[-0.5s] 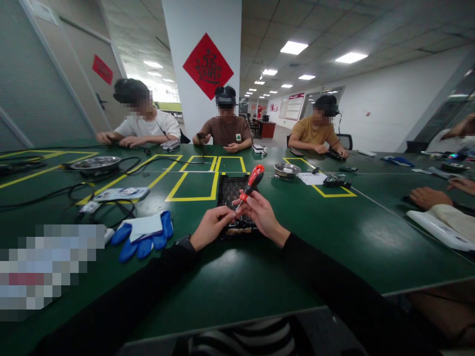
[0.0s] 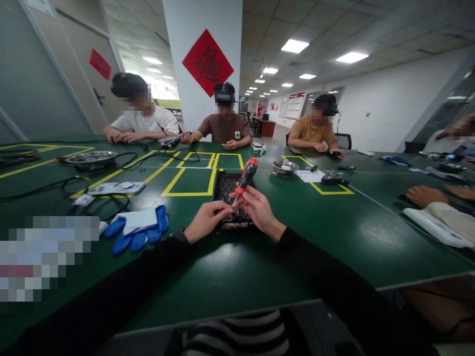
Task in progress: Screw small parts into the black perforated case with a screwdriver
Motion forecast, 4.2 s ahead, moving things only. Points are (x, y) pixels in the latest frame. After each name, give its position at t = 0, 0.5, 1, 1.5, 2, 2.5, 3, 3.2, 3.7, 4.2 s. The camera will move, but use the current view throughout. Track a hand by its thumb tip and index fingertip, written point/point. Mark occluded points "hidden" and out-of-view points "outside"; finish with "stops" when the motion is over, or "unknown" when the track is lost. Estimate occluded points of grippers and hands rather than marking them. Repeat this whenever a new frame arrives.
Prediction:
red and black screwdriver: (246, 179) (247, 181) (235, 183) (236, 184) (241, 181) (242, 184) (244, 188) (270, 182) (258, 190) (260, 189)
left hand: (232, 209)/(234, 211) (232, 207)/(235, 212) (232, 207)/(234, 213) (232, 209)/(234, 210) (232, 209)/(235, 212) (232, 208)/(235, 213) (228, 202)/(230, 204) (217, 195)/(219, 194) (218, 204)/(217, 201) (220, 204)/(219, 200)
right hand: (245, 192)/(240, 185) (243, 194)/(243, 187) (243, 192)/(241, 188) (245, 192)/(239, 184) (242, 194)/(244, 189) (243, 191)/(243, 188) (259, 182)/(251, 188) (277, 176)/(269, 180) (256, 188)/(255, 187) (263, 184)/(260, 185)

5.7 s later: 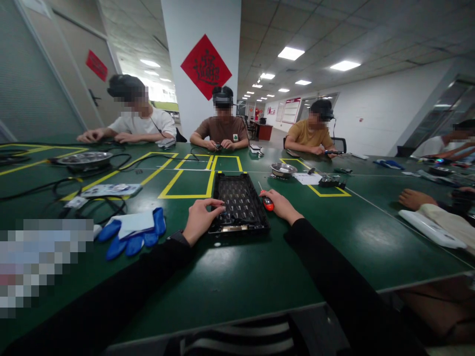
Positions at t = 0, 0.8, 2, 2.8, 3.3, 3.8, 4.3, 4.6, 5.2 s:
left hand: (223, 207)/(224, 204) (224, 208)/(224, 207) (230, 212)/(230, 214) (229, 211)/(231, 211) (229, 211)/(231, 214) (229, 210)/(231, 212) (233, 212)/(231, 212) (240, 222)/(237, 220) (240, 224)/(237, 222)
right hand: (269, 203)/(260, 197) (270, 197)/(262, 191) (232, 214)/(230, 212) (263, 198)/(263, 199) (233, 215)/(230, 209) (233, 213)/(232, 210) (244, 214)/(240, 211) stops

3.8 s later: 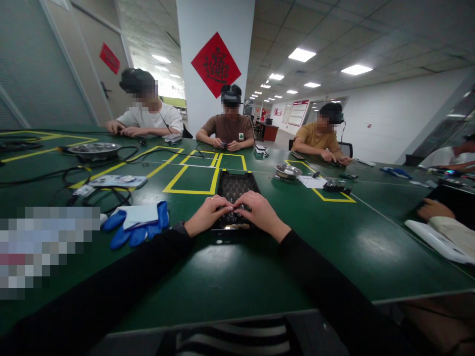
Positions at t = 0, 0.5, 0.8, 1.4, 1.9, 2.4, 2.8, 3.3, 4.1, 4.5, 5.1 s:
left hand: (233, 208)/(234, 210) (236, 210)/(235, 210) (243, 221)/(240, 218) (243, 222)/(240, 220) (243, 222)/(241, 220) (242, 222)/(241, 220) (242, 222)/(240, 220) (242, 222)/(241, 220) (236, 205)/(237, 217) stops
right hand: (237, 212)/(236, 208) (247, 213)/(243, 210) (247, 214)/(244, 209) (248, 214)/(245, 210) (248, 214)/(245, 210) (248, 214)/(245, 210) (248, 214)/(244, 210) (248, 214)/(244, 210) (247, 220)/(243, 216) (246, 221)/(243, 220) (246, 221)/(241, 221)

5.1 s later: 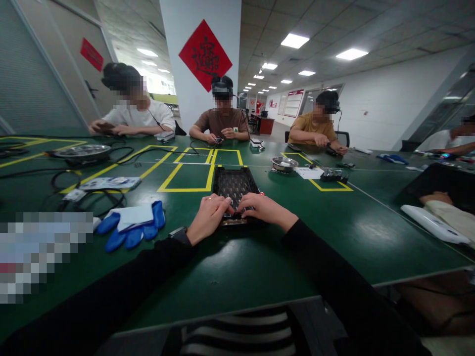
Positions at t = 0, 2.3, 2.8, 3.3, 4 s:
left hand: (230, 200)/(234, 214) (231, 318)/(233, 306) (236, 311)/(235, 298) unknown
right hand: (242, 216)/(238, 216) (269, 176)/(269, 175) (269, 176)/(266, 177) (266, 176)/(263, 176) (262, 180)/(253, 174)

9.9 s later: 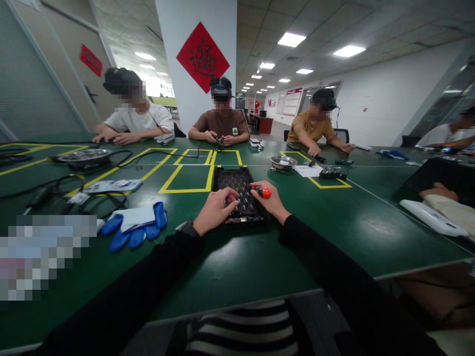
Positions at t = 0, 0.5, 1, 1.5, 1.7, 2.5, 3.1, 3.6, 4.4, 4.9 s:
red and black screwdriver: (261, 191) (271, 186) (271, 187) (272, 187) (281, 182) (265, 201) hidden hidden hidden (259, 190)
right hand: (254, 193)/(252, 187) (266, 183)/(262, 182) (271, 184)/(268, 185) (273, 181)/(270, 184) (272, 179)/(271, 177) (261, 188)/(255, 184) (239, 199)/(239, 200) (240, 200)/(239, 202) (244, 202)/(241, 199) (246, 216)/(243, 214)

